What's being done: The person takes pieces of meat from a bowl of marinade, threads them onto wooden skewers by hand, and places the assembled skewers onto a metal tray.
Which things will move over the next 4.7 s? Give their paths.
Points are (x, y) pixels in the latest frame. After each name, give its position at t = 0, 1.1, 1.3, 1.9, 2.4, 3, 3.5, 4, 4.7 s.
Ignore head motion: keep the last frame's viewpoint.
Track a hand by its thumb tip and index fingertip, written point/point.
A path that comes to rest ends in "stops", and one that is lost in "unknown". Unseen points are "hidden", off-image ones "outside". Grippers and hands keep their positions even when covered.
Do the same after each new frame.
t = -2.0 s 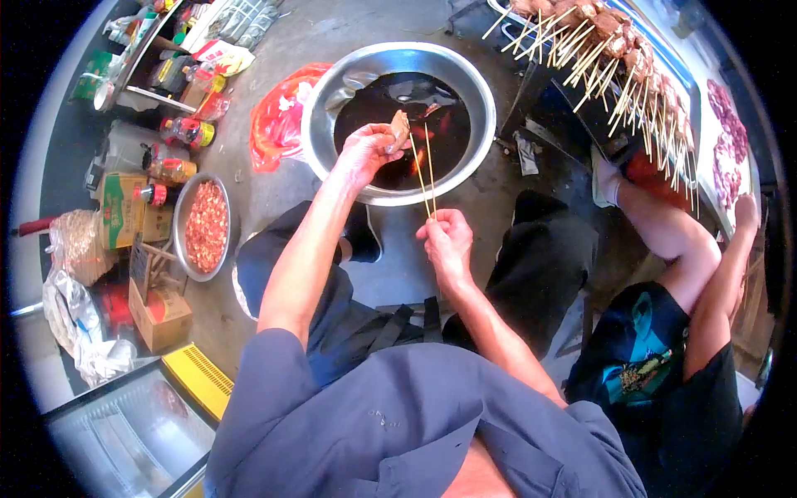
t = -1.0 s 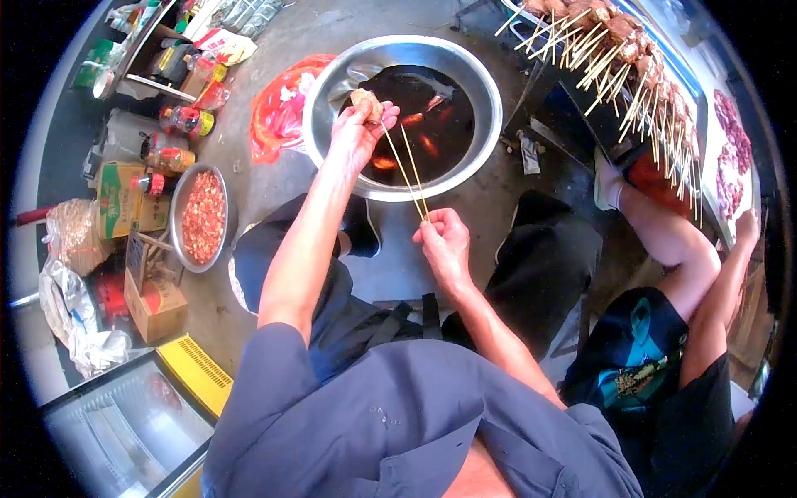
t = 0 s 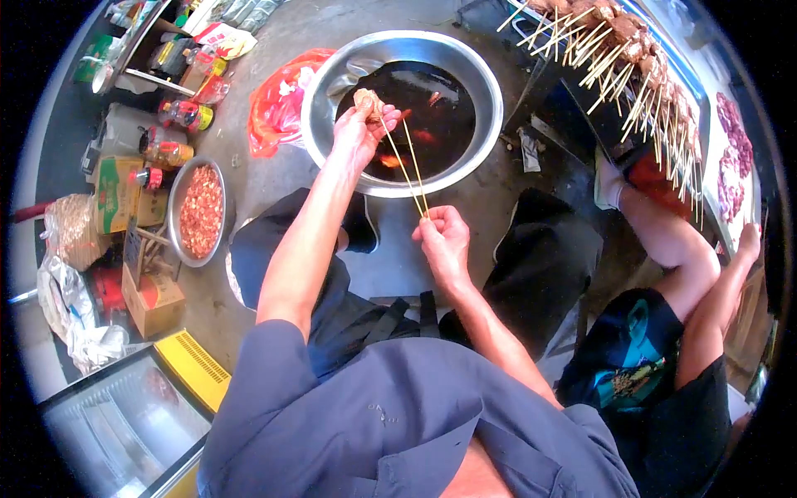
pair of wooden skewers: (406, 168) (424, 169) (429, 161) (440, 145) (438, 144) (426, 152) (422, 155) (419, 156) (402, 162)
marinated chicken wing: (367, 105) (400, 126) (410, 129) (426, 139) (429, 140) (420, 148) (416, 152) (413, 154) (396, 160)
marinated chicken wing: hidden hidden hidden hidden (409, 162) (388, 116) (367, 118) (383, 112) (358, 98)
left hand: (366, 98)/(377, 100) (406, 122)/(414, 128) (418, 129)/(425, 133) (434, 140)/(437, 145) (401, 171)/(397, 160) (394, 125)/(395, 106) (384, 115)/(375, 113) (376, 102)/(394, 103) (350, 89)/(365, 86)
right hand: (423, 221)/(425, 219) (429, 223)/(432, 221) (430, 215)/(432, 214) (437, 201)/(438, 201) (439, 202)/(439, 201) (434, 209)/(433, 209) (430, 211)/(430, 212) (428, 213)/(429, 214) (422, 220)/(422, 220)

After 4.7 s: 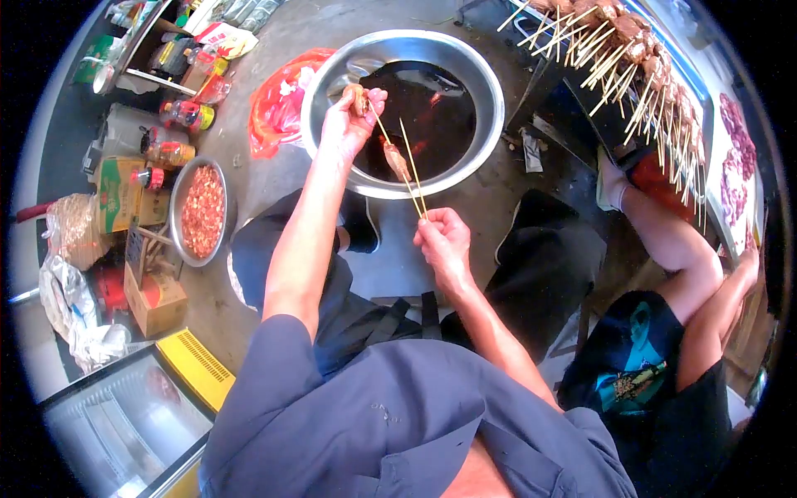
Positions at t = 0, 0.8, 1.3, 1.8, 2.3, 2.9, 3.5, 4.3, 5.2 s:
pair of wooden skewers: (402, 164) (400, 162) (409, 165) (421, 164) (427, 152) (431, 149) (390, 151) (393, 149) (404, 160)
marinated chicken wing: (396, 162) (395, 161) (402, 160) (412, 161) (418, 155) (436, 152) (377, 120) (381, 114) (393, 125)
marinated chicken wing: (357, 100) (362, 99) (374, 104) (397, 122) (404, 117) (419, 110) (344, 90) (351, 90) (359, 96)
left hand: (349, 91)/(364, 87) (354, 90)/(371, 90) (372, 97)/(386, 97) (399, 115)/(409, 118) (414, 138)/(417, 128) (425, 144)/(428, 143) (376, 112)/(377, 101) (377, 105)/(382, 96) (394, 122)/(397, 114)
right hand: (422, 223)/(422, 223) (421, 222)/(421, 221) (424, 221)/(424, 220) (430, 220)/(429, 219) (433, 210)/(432, 211) (433, 204)/(434, 204) (424, 212)/(423, 214) (425, 216)/(422, 218) (438, 224)/(434, 224)

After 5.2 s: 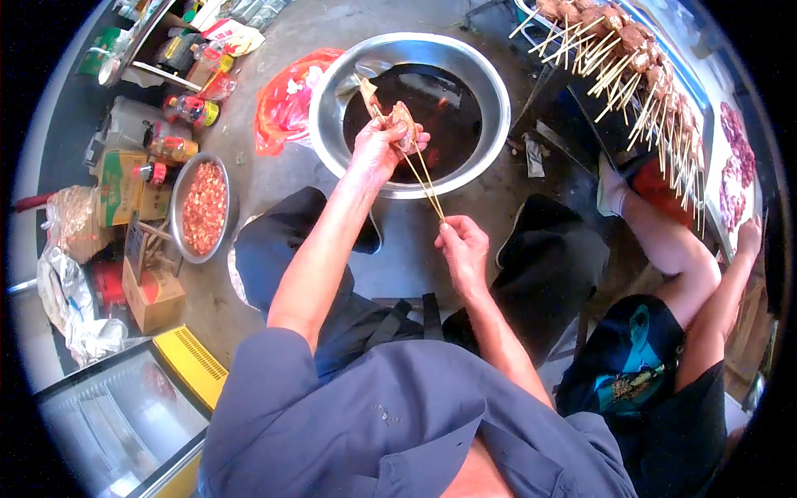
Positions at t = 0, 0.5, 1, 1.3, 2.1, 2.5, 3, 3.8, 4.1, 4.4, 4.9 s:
pair of wooden skewers: (412, 162) (414, 164) (406, 165) (410, 170) (403, 168) (398, 169) (400, 172) (405, 177) (399, 170) (400, 172) (411, 175)
marinated chicken wing: (402, 127) (410, 133) (401, 142) (407, 146) (395, 144) (393, 144) (394, 147) (399, 156) (392, 152) (392, 153) (409, 159)
marinated chicken wing: (370, 97) (384, 99) (379, 104) (388, 104) (370, 95) (373, 91) (372, 101) (381, 114) (366, 112) (367, 112) (392, 120)
left hand: (403, 124)/(406, 116) (413, 134)/(413, 123) (372, 103)/(399, 110) (376, 96)/(400, 102) (367, 86)/(385, 87) (369, 81)/(388, 84) (375, 91)/(390, 97) (384, 108)/(393, 113) (368, 103)/(379, 107) (368, 105)/(378, 107) (397, 116)/(405, 122)

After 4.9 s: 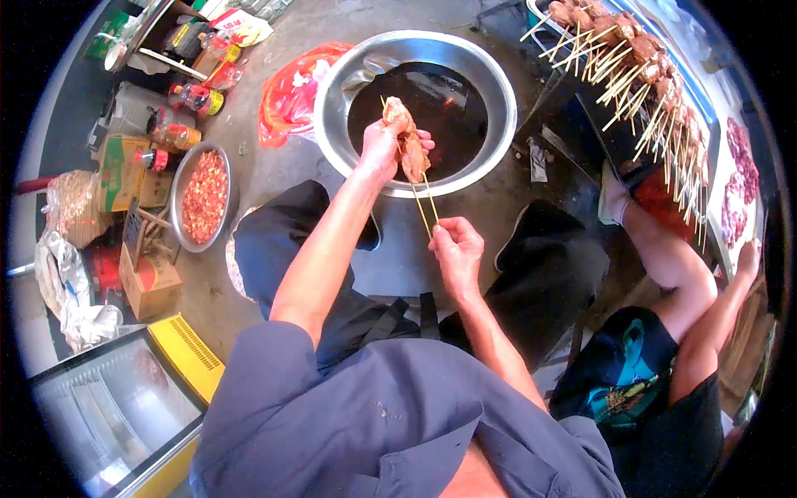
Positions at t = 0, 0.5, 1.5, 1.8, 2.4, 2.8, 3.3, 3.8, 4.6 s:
pair of wooden skewers: (415, 174) (430, 191) (451, 145) (443, 156) (444, 142) outside (614, 50) hidden hidden
marinated chicken wing: (413, 158) (431, 175) (452, 139) (446, 161) (446, 152) outside hidden hidden hidden
marinated chicken wing: (398, 118) (423, 130) (446, 83) (442, 111) (444, 93) outside (654, 29) hidden hidden
left hand: (403, 114)/(411, 121) (426, 132)/(434, 137) (455, 83)/(462, 95) (452, 110)/(456, 119) (462, 114)/(459, 108) outside (656, 45)/(650, 37) outside (477, 104)/(477, 98)
right hand: (437, 229)/(434, 228) (440, 221)/(437, 220) (440, 219)/(433, 219) (433, 225)/(428, 230) (429, 223)/(420, 224) (440, 229)/(425, 230) (432, 232)/(420, 233) (440, 241)/(433, 239) (640, 256)/(627, 251)

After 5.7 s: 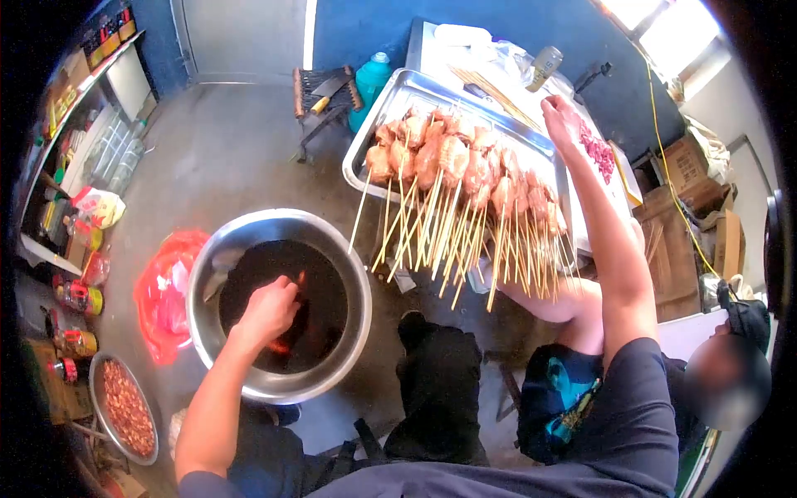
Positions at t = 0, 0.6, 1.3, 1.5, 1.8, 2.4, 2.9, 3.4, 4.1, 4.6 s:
bundle of wooden skewers: (501, 97) (484, 86) (502, 65) (514, 49) (566, 81) (355, 353) (322, 345) (341, 340) (332, 342) (335, 337)
marinated chicken wing: hidden hidden hidden hidden hidden hidden (296, 350) (264, 330) stops
left hand: (294, 306)/(290, 299) (282, 284)/(285, 276) (289, 281)/(286, 278) (289, 287)/(288, 280) (283, 303)/(277, 299) (266, 340)/(264, 330) (293, 359)/(288, 355) (263, 337)/(265, 310) (258, 312)/(258, 307) (273, 316)/(268, 314)
right hand: (545, 100)/(545, 99) (504, 111)/(512, 111) (529, 92)/(528, 92) (534, 82)/(539, 87) (573, 140)/(555, 170) (393, 410)/(389, 411) (367, 387)/(365, 378) (364, 390)/(366, 380) (355, 393)/(356, 391) (355, 387)/(357, 387)

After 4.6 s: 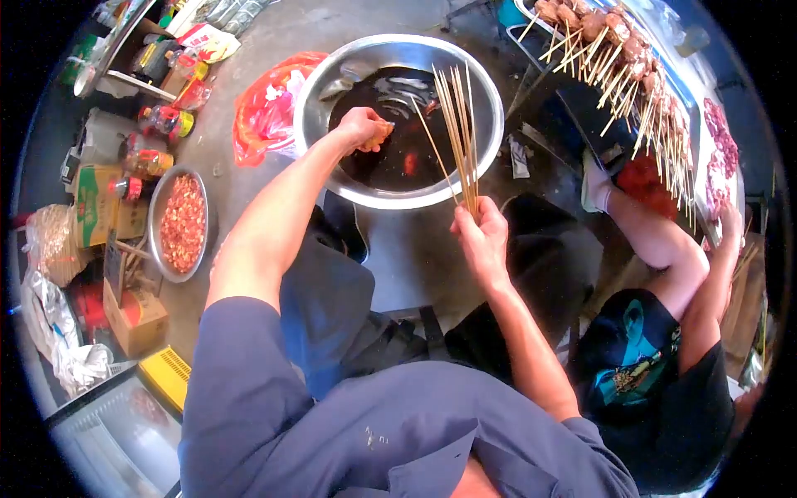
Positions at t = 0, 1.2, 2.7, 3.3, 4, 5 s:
bundle of wooden skewers: (461, 143) (483, 144) (463, 144) (461, 144) (459, 142) (454, 141)
marinated chicken wing: (376, 136) (428, 160) (380, 108) (364, 116) hidden (380, 105)
left hand: (389, 129)/(384, 127) (433, 157)/(439, 149) (376, 94)/(377, 100) (374, 109)/(361, 109) (382, 123)/(390, 111) (382, 118)/(386, 100)
right hand: (460, 208)/(460, 212) (476, 205)/(475, 208) (462, 211)/(462, 216) stops

